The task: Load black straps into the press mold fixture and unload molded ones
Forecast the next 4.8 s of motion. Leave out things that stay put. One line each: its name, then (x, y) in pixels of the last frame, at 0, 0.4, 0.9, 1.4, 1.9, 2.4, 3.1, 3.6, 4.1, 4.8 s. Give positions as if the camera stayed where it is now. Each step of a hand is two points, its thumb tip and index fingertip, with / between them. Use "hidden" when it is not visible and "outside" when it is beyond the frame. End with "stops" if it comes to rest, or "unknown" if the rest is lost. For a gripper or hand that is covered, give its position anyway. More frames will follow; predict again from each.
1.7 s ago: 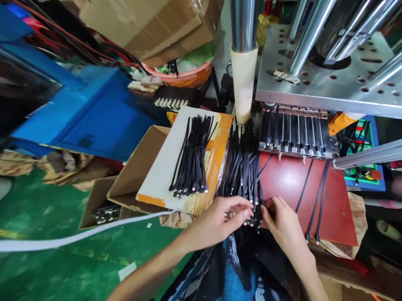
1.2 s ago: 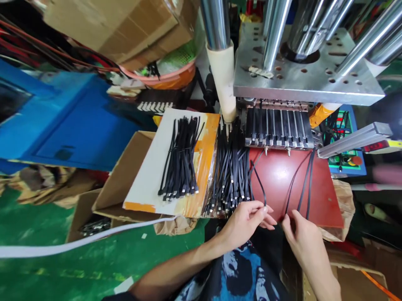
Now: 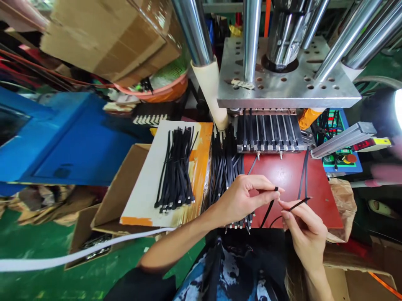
black flat strap with metal tip: (290, 209) (266, 199) (265, 138) hidden hidden hidden hidden hidden hidden hidden
black flat strap with metal tip: (269, 209) (262, 202) (256, 142) hidden hidden hidden hidden hidden hidden hidden
black flat strap with metal tip: (301, 180) (301, 180) (301, 180) (301, 180) (301, 180) (301, 180) (301, 180) (301, 180) (286, 200) (306, 197)
black flat strap with metal tip: hidden hidden hidden hidden hidden hidden (243, 192) (250, 210) (274, 193) (296, 197)
left hand: (286, 196)/(287, 199) (273, 175)/(275, 178) (247, 122)/(247, 114) (252, 152)/(259, 144) (264, 162)/(263, 142) (261, 118)/(259, 117) (239, 186)/(236, 193) (249, 205)/(255, 201) (283, 209)/(285, 215) (289, 217)/(290, 202)
right hand: (280, 214)/(276, 206) (260, 210)/(264, 220) (259, 128)/(264, 136) (257, 121)/(261, 125) (272, 134)/(263, 128) (269, 112)/(263, 108) (245, 205)/(250, 207) (266, 235)/(271, 245) (281, 245)/(290, 261) (281, 214)/(281, 224)

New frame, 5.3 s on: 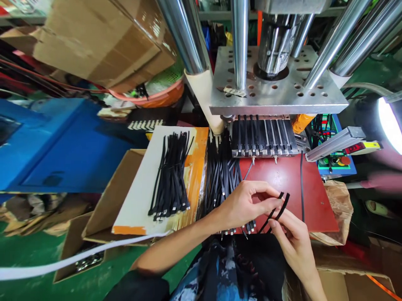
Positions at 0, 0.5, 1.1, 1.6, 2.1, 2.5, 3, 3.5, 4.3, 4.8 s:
black flat strap with metal tip: (283, 208) (268, 209) (272, 139) (276, 133) hidden hidden hidden hidden hidden hidden
black flat strap with metal tip: (272, 212) (264, 212) (267, 141) hidden hidden hidden hidden hidden hidden hidden
black flat strap with metal tip: (302, 188) (302, 188) (302, 188) (302, 188) (302, 188) (302, 188) (302, 188) (290, 186) (294, 205) (299, 226)
black flat strap with metal tip: hidden hidden hidden hidden hidden hidden hidden (261, 197) (286, 200) (278, 212)
left hand: (284, 204)/(284, 206) (276, 189)/(271, 193) (259, 135)/(263, 127) (270, 162)/(273, 149) (276, 154)/(273, 135) (269, 121)/(268, 120) (250, 180)/(242, 181) (267, 197)/(261, 203) (285, 212)/(283, 199) (291, 195)/(293, 197)
right hand: (271, 223)/(262, 219) (260, 217)/(262, 227) (266, 134)/(275, 142) (268, 133)/(270, 131) (283, 142)/(273, 134) (275, 115)/(269, 113) (296, 190)/(304, 191) (299, 203)/(301, 207) (280, 211)/(282, 218) (295, 217)/(292, 207)

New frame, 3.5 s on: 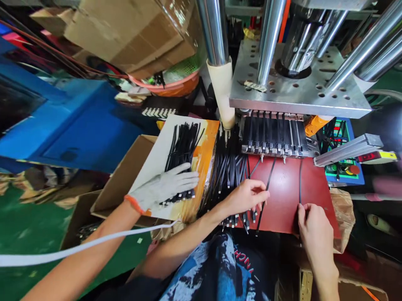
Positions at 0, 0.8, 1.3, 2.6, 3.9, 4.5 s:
black flat strap with metal tip: (300, 186) (315, 198) (326, 215) (311, 122) hidden hidden
black flat strap with metal tip: (266, 194) (292, 200) (284, 210) (294, 140) hidden hidden
left hand: (272, 195)/(265, 200) (290, 211)/(288, 198) (299, 195)/(300, 197) (287, 157)/(292, 149) (297, 138)/(296, 123) (297, 120)/(294, 117)
right hand: (303, 206)/(304, 211) (284, 210)/(285, 217) (299, 217)/(297, 207) (292, 128)/(294, 136) (303, 129)/(295, 120) (304, 115)/(295, 107)

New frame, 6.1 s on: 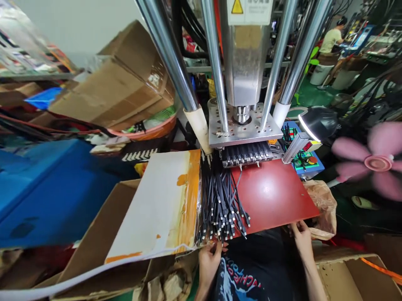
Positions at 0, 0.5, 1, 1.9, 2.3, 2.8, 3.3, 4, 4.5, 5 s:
black smartphone: hidden hidden (312, 266) (339, 276) (347, 270) stops
small white paper piece: hidden hidden hidden (305, 258) (309, 260) (328, 286) outside hidden hidden hidden
left hand: (223, 238)/(225, 247) (245, 248)/(243, 247) (273, 260)/(272, 258) (270, 261)/(270, 261) (271, 259)/(271, 259) (273, 259)/(273, 259) (290, 275)/(291, 277) (288, 273)/(289, 275) stops
right hand: (291, 219)/(292, 226) (316, 259)/(314, 264) (304, 267)/(300, 278) (326, 287)/(342, 292) (310, 262)/(305, 251) (331, 286)/(338, 284) outside outside outside unknown

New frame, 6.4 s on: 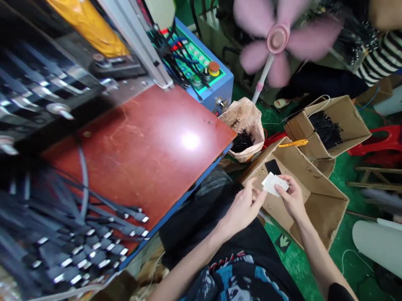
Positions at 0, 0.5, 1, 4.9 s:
black smartphone: (273, 167) (273, 167) (273, 171) outside
white folded paper: (274, 185) (262, 192) (240, 201) hidden
left hand: (264, 194)/(262, 184) (257, 187)/(255, 194) (246, 190)/(244, 198) unknown

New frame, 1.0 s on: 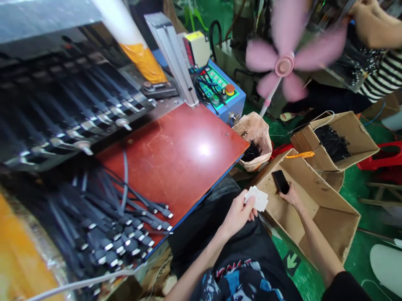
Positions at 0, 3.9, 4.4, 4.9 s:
black smartphone: (281, 181) (44, 297) stops

